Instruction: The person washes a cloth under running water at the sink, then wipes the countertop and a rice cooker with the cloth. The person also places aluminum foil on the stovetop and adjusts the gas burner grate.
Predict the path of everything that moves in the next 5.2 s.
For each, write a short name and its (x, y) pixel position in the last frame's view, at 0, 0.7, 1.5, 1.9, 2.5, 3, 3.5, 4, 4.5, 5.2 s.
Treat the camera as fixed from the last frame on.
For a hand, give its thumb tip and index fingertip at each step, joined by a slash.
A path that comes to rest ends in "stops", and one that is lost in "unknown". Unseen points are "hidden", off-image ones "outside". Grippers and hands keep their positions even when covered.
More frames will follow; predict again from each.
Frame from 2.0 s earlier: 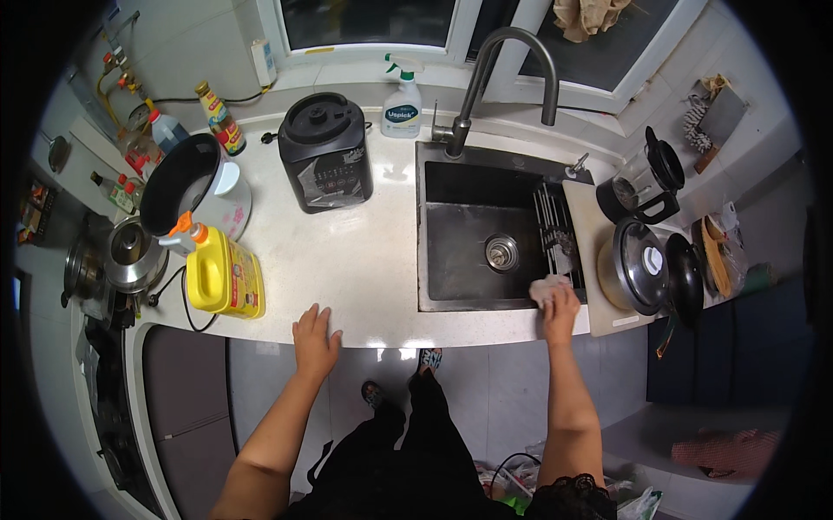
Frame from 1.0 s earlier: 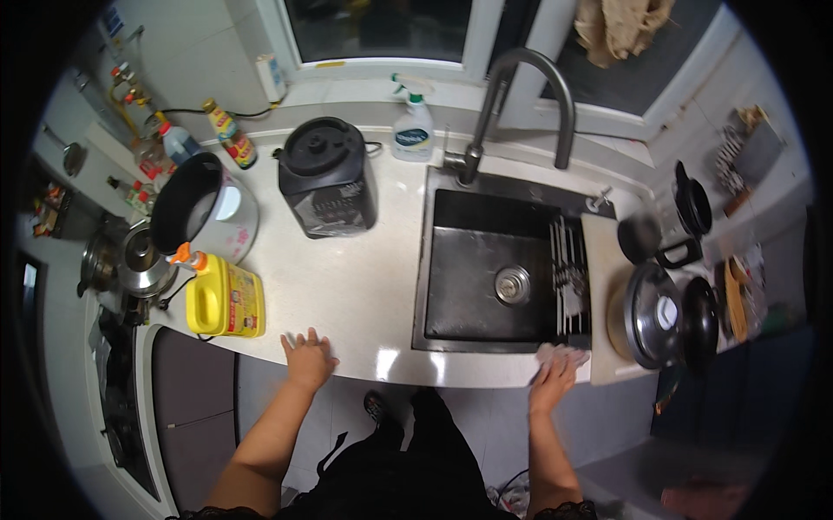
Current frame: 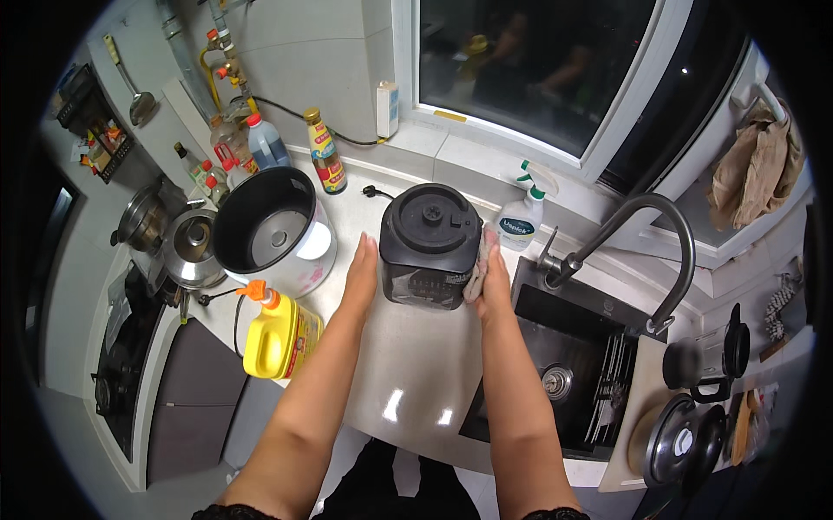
pinkish-grey cloth: (480, 264) (491, 375) (503, 360) (541, 337) (414, 298) (489, 322) (414, 350) (500, 345) (530, 398) (486, 365)
black blender base with power cord: (429, 244) (432, 343) (434, 343) (432, 346) (431, 351) (431, 345) stops
left hand: (377, 249)/(373, 244) (373, 340)/(376, 321) (377, 334)/(379, 311) (380, 333)/(374, 307) (385, 339)/(382, 316) (389, 336)/(384, 314) (386, 335)/(388, 316) (383, 334)/(388, 318) (381, 336)/(385, 321) (374, 334)/(380, 318)
right hand: (498, 250)/(484, 243) (506, 350)/(491, 343) (498, 327)/(493, 334) (565, 304)/(544, 306) (434, 306)/(411, 289) (465, 309)/(480, 295) (389, 321)/(428, 324) (497, 351)/(505, 327) (519, 383)/(521, 349) (479, 388)/(479, 367)

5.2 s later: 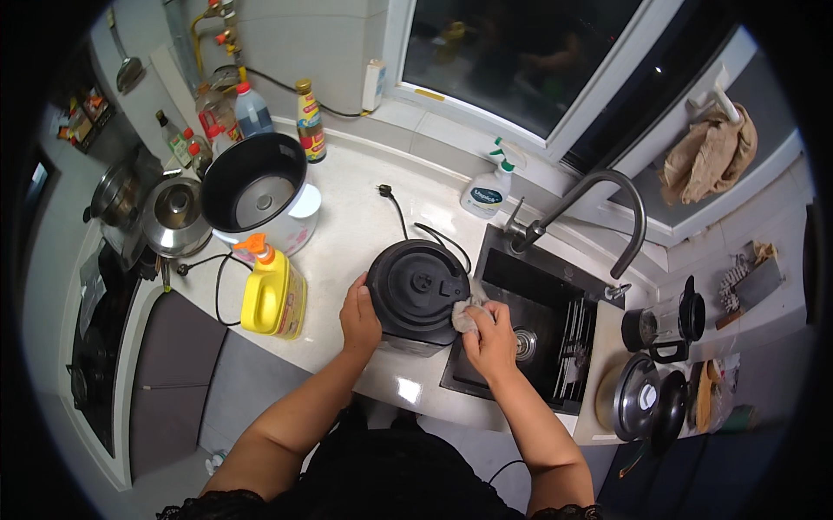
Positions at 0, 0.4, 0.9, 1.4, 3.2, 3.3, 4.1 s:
pinkish-grey cloth: (467, 313) (444, 335) (481, 281) (463, 270) (341, 288) (350, 289) (375, 271)
left hand: (362, 289)/(366, 275) (354, 287)/(360, 275) (349, 286)/(354, 275) (347, 287)/(354, 276) (346, 295)/(340, 270) (353, 298)/(345, 272) (373, 288)/(386, 271)
right hand: (461, 335)/(462, 315) (422, 356)/(424, 338) (467, 293)/(472, 270) (464, 285)/(461, 271) (471, 319)/(484, 299) (490, 313)/(503, 296) (476, 304)/(480, 289)

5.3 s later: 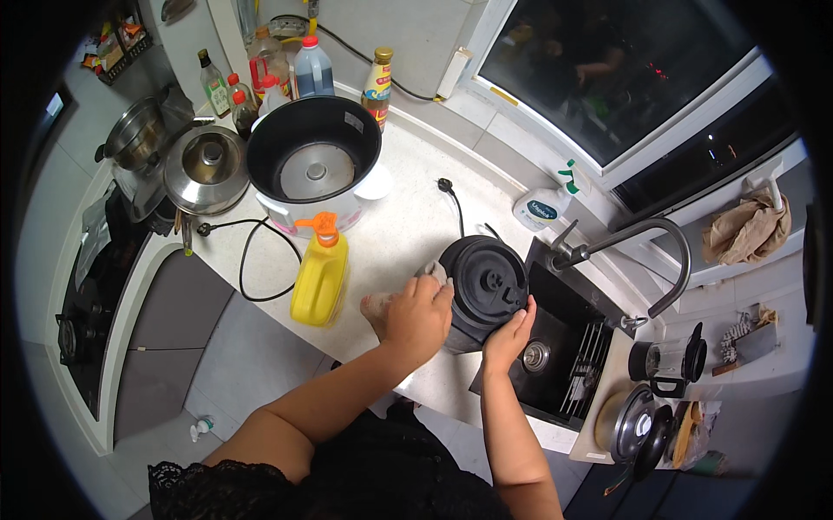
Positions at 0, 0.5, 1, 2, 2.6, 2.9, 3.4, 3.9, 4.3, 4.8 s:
pinkish-grey cloth: (397, 299) (422, 304) (440, 292) (417, 302) (427, 286) (485, 243) (457, 252) (424, 282) (443, 338) (507, 361)
black blender base with power cord: (480, 291) (474, 293) (478, 294) (481, 283) (481, 282) (489, 286) (494, 278) (485, 280) stops
left hand: (447, 302)/(450, 292) (463, 319)/(466, 315) (449, 312)/(449, 311) (425, 287)/(425, 280) (428, 275)/(430, 270) (481, 236)/(482, 235) (449, 260)/(454, 255) (423, 271)/(427, 280) (419, 317)/(423, 314) (424, 300)/(423, 300)
right hand: (523, 310)/(530, 296) (521, 310)/(529, 295) (523, 310)/(531, 294) (545, 285)/(542, 268) (546, 283)/(542, 268) (546, 288)/(543, 272) (544, 292)/(543, 276) (538, 293)/(538, 277) (538, 289)/(531, 273) (497, 367)/(519, 352)

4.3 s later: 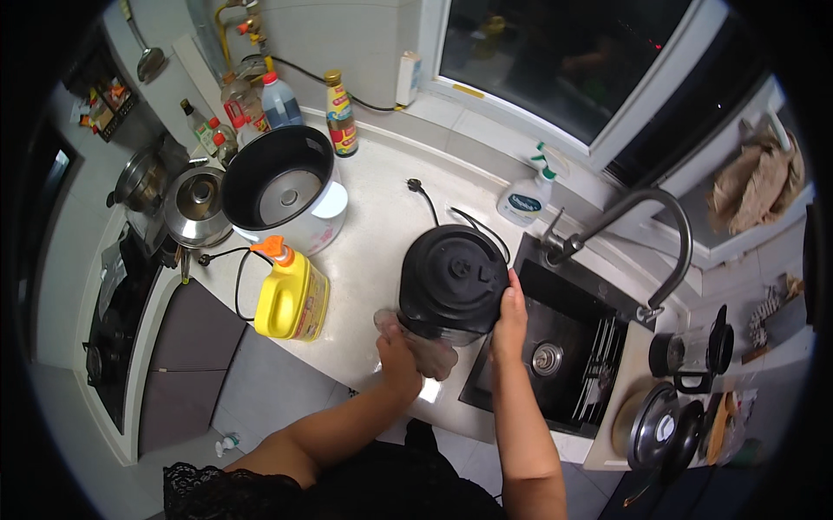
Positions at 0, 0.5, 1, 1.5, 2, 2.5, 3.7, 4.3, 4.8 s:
pinkish-grey cloth: (422, 347) (478, 369) (506, 345) (495, 319) (490, 283) (491, 254) (446, 242) (427, 258) (460, 244)
black blender base with power cord: (453, 283) (447, 284) (452, 286) (451, 287) (448, 284) (454, 284) (412, 324) stops
left hand: (392, 327)/(400, 325) (382, 310)/(390, 310) (411, 254)/(404, 232) (408, 260)/(398, 236) (401, 259)/(390, 236) (416, 263)/(403, 237) (378, 331)/(375, 283) (368, 233)/(387, 226) (385, 294)/(362, 249)
right hand: (512, 288)/(507, 272) (469, 375)/(488, 359) (517, 335)/(524, 333) (503, 314)/(499, 310) (503, 274)/(493, 270) (504, 249)/(490, 247) (438, 208)/(436, 224) (404, 243)/(409, 247) (477, 222)/(461, 226)

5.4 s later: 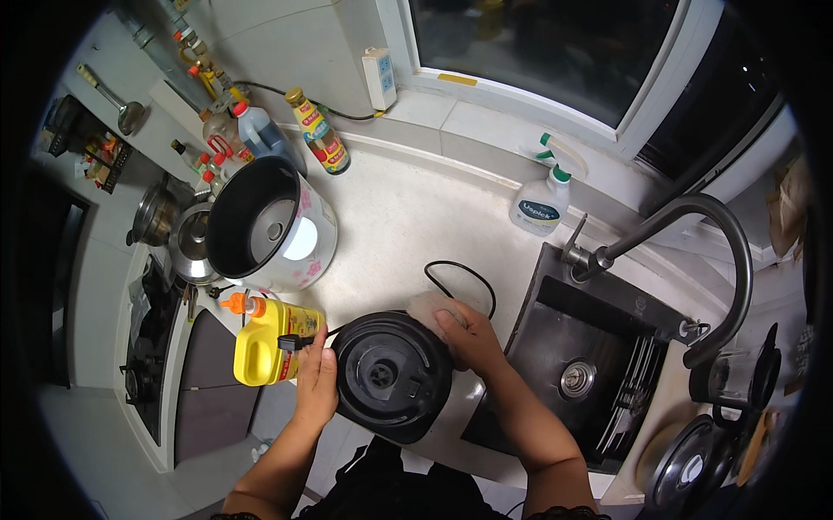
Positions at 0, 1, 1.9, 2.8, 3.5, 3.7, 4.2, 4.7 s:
pinkish-grey cloth: (435, 315) (446, 383) (431, 271) (468, 321) (479, 335) (467, 374) (481, 331) (478, 328)
black blender base with power cord: (392, 376) (392, 338) (399, 341) (394, 336) (408, 335) stops
left hand: (330, 352)/(321, 326) (373, 300)/(378, 277) (364, 285)/(379, 275) (362, 283)/(368, 278) (355, 300)/(360, 292) (357, 299)/(361, 291) (367, 298)/(367, 291) (353, 288)/(364, 285)
right hand: (439, 318)/(434, 307) (443, 381)/(457, 363) (422, 259)/(417, 253) (472, 321)/(479, 305) (486, 339)/(494, 320) (457, 383)/(477, 370) (480, 342)/(488, 321) (479, 333)/(490, 312)

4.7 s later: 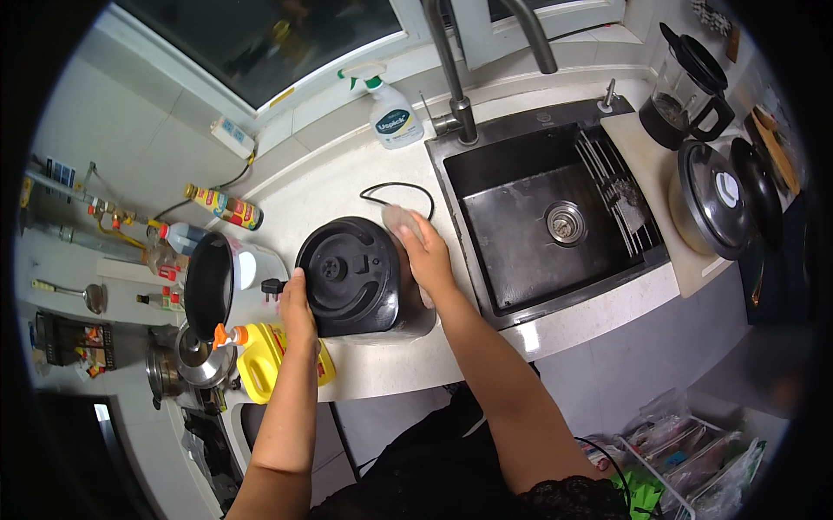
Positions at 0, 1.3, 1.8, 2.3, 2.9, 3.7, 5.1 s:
pinkish-grey cloth: (404, 230) (426, 265) (399, 256) (402, 265) (397, 283) (429, 252) (430, 263)
black blender base with power cord: (362, 279) (356, 281) (346, 285) (347, 282) (358, 283) (367, 279) (367, 284)
left hand: (293, 273)/(308, 272) (289, 275)/(303, 273) (285, 281)/(301, 277) (291, 279)/(307, 279) (300, 277)/(308, 281) (314, 285)/(330, 284) (317, 258)/(331, 255)
right hand: (404, 230)/(405, 213) (419, 252)/(425, 240) (400, 257)/(406, 239) (401, 276)/(410, 252) (413, 293)/(387, 289) (422, 235)/(423, 217) (434, 252)/(432, 232)

